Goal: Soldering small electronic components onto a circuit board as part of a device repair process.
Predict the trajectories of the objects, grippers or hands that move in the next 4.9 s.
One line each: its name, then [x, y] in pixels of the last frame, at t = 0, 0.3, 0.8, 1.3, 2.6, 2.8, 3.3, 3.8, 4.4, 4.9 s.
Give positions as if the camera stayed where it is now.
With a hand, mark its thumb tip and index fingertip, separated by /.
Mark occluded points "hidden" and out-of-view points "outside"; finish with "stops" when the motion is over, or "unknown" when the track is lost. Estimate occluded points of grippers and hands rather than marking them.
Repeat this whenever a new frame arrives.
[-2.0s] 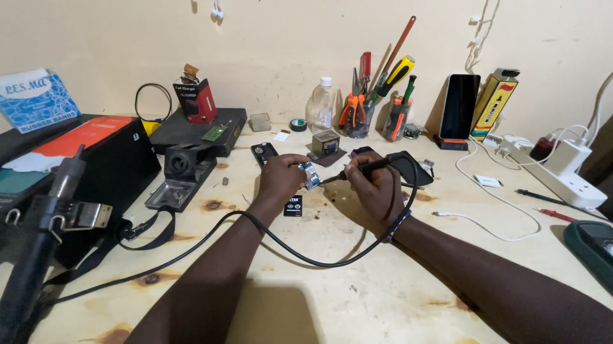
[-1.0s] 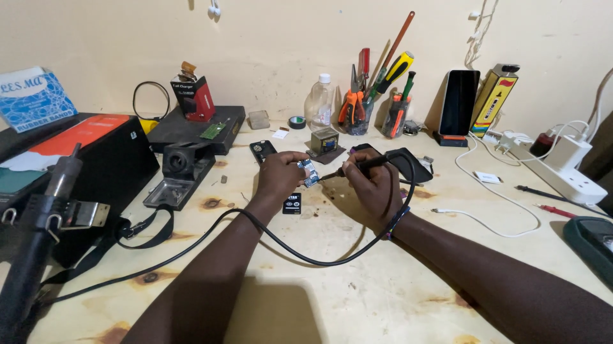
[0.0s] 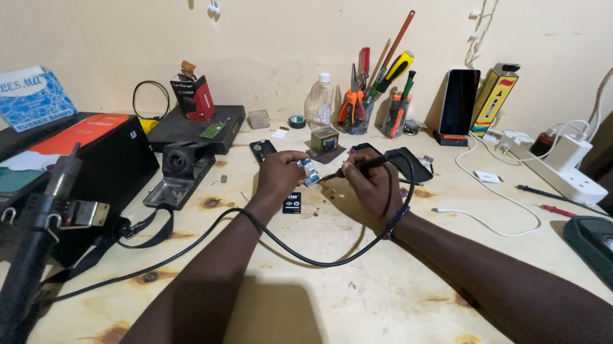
small blue circuit board with orange wire: [309, 172] [309, 172] [309, 171] [309, 171] [309, 172] [309, 172] [309, 172] [309, 172] [313, 167] [325, 169]
left hand: [306, 170]/[309, 157] [308, 170]/[309, 157] [306, 170]/[309, 156] [306, 170]/[309, 156] [308, 171]/[309, 157] [307, 171]/[309, 157] [307, 170]/[309, 156] [307, 170]/[309, 156] [314, 167]/[317, 149] [325, 166]/[328, 145]
right hand: [346, 161]/[345, 165] [344, 162]/[344, 166] [344, 162]/[344, 167] [341, 165]/[342, 168] [340, 166]/[340, 170] [340, 165]/[340, 169] [338, 166]/[339, 170] [339, 165]/[340, 170] [351, 152]/[348, 151] [338, 166]/[340, 147]

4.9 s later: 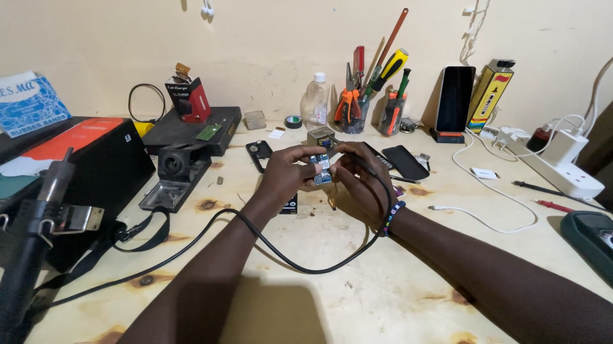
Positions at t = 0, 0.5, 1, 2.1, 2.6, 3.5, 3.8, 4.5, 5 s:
small blue circuit board with orange wire: [321, 169] [322, 168] [323, 168] [324, 167] [323, 168] [336, 210] stops
left hand: [321, 166]/[324, 145] [322, 166]/[326, 145] [322, 165]/[327, 144] [324, 164]/[323, 146] [323, 165]/[323, 146] [325, 174]/[335, 168] [271, 140]/[275, 140] [250, 147]/[256, 147] [211, 118]/[212, 115]
right hand: [334, 166]/[335, 147] [333, 168]/[337, 147] [333, 168]/[336, 148] [327, 179]/[335, 147] [333, 175]/[332, 146] [353, 149]/[349, 145] [352, 151]/[348, 150] [346, 163]/[340, 159] [340, 165]/[334, 157]

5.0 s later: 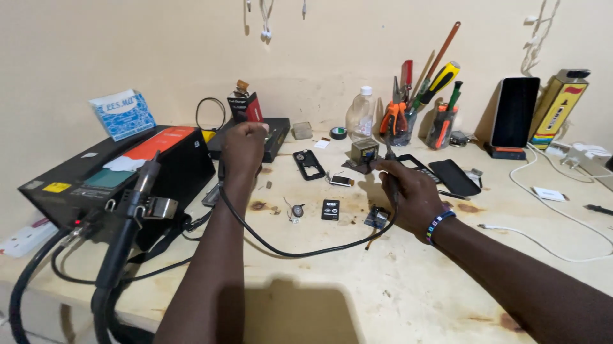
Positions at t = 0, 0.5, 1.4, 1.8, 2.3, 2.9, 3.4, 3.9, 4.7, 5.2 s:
black corded soldering iron: [391, 170] [388, 170] [369, 175] [419, 162] [430, 157] [426, 162] [417, 169] [417, 160] [459, 163] [536, 163]
small white-backed LCD screen: [550, 194] [550, 194] [550, 194] [550, 194] [550, 194] [550, 194] [563, 195] [604, 166] outside outside
left hand: [265, 128]/[266, 125] [325, 160]/[326, 162] [343, 175]/[338, 177] [371, 203]/[366, 209] [459, 229]/[459, 270] [541, 180]/[538, 171] [536, 193]/[531, 191] [548, 163]/[552, 178] [605, 174]/[591, 166] [557, 248]/[550, 252]
right hand: [382, 175]/[377, 167] [381, 182]/[375, 172] [361, 179]/[356, 169] [419, 150]/[416, 141] [432, 145]/[427, 137] [426, 148]/[425, 142] [414, 154]/[414, 147] [409, 156]/[409, 146] [432, 150]/[434, 145] [532, 148]/[526, 149]

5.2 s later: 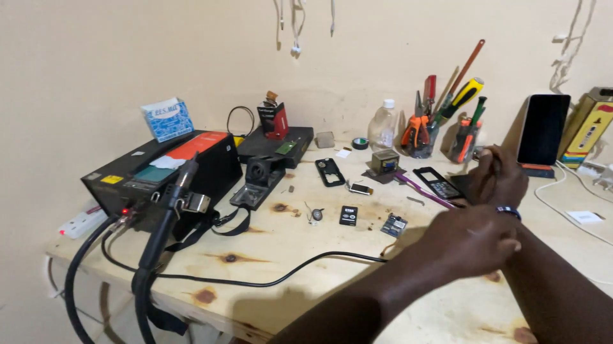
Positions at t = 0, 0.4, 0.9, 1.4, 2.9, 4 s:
black corded soldering iron: [491, 164] [529, 155] [445, 116] [424, 110] [412, 114] [402, 125]
left hand: [516, 242]/[508, 246] [503, 278]/[493, 258] [315, 145]/[317, 142] [285, 183]/[288, 168] [251, 165]/[245, 164] [398, 218]/[387, 205]
right hand: [487, 150]/[483, 151] [519, 133]/[509, 146] [431, 116]/[430, 118] [420, 118]/[413, 114] [398, 117]/[395, 113] [382, 118]/[384, 119]

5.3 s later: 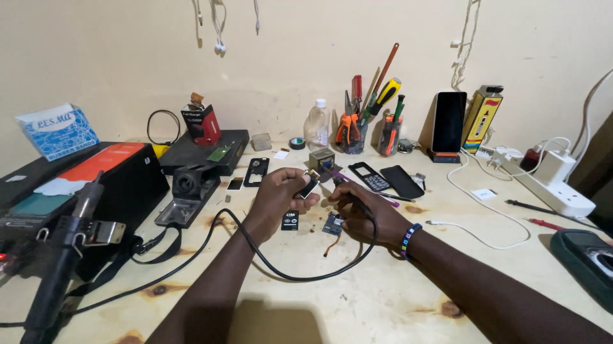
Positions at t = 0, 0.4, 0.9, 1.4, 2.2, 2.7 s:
black corded soldering iron: [350, 196] [364, 179] [365, 179] [352, 184] stops
small dark LCD screen: [308, 186] [324, 193] [330, 199] [325, 194] [324, 194] [323, 201]
left hand: [308, 177]/[307, 177] [329, 199]/[327, 187] [334, 198]/[334, 191] [335, 204]/[331, 188] [333, 200]/[332, 192] [323, 181]/[329, 189]
right hand: [343, 227]/[334, 197] [345, 188]/[348, 174] [352, 183]/[350, 170] [329, 207]/[335, 175] [331, 215]/[331, 178] [333, 207]/[332, 178]

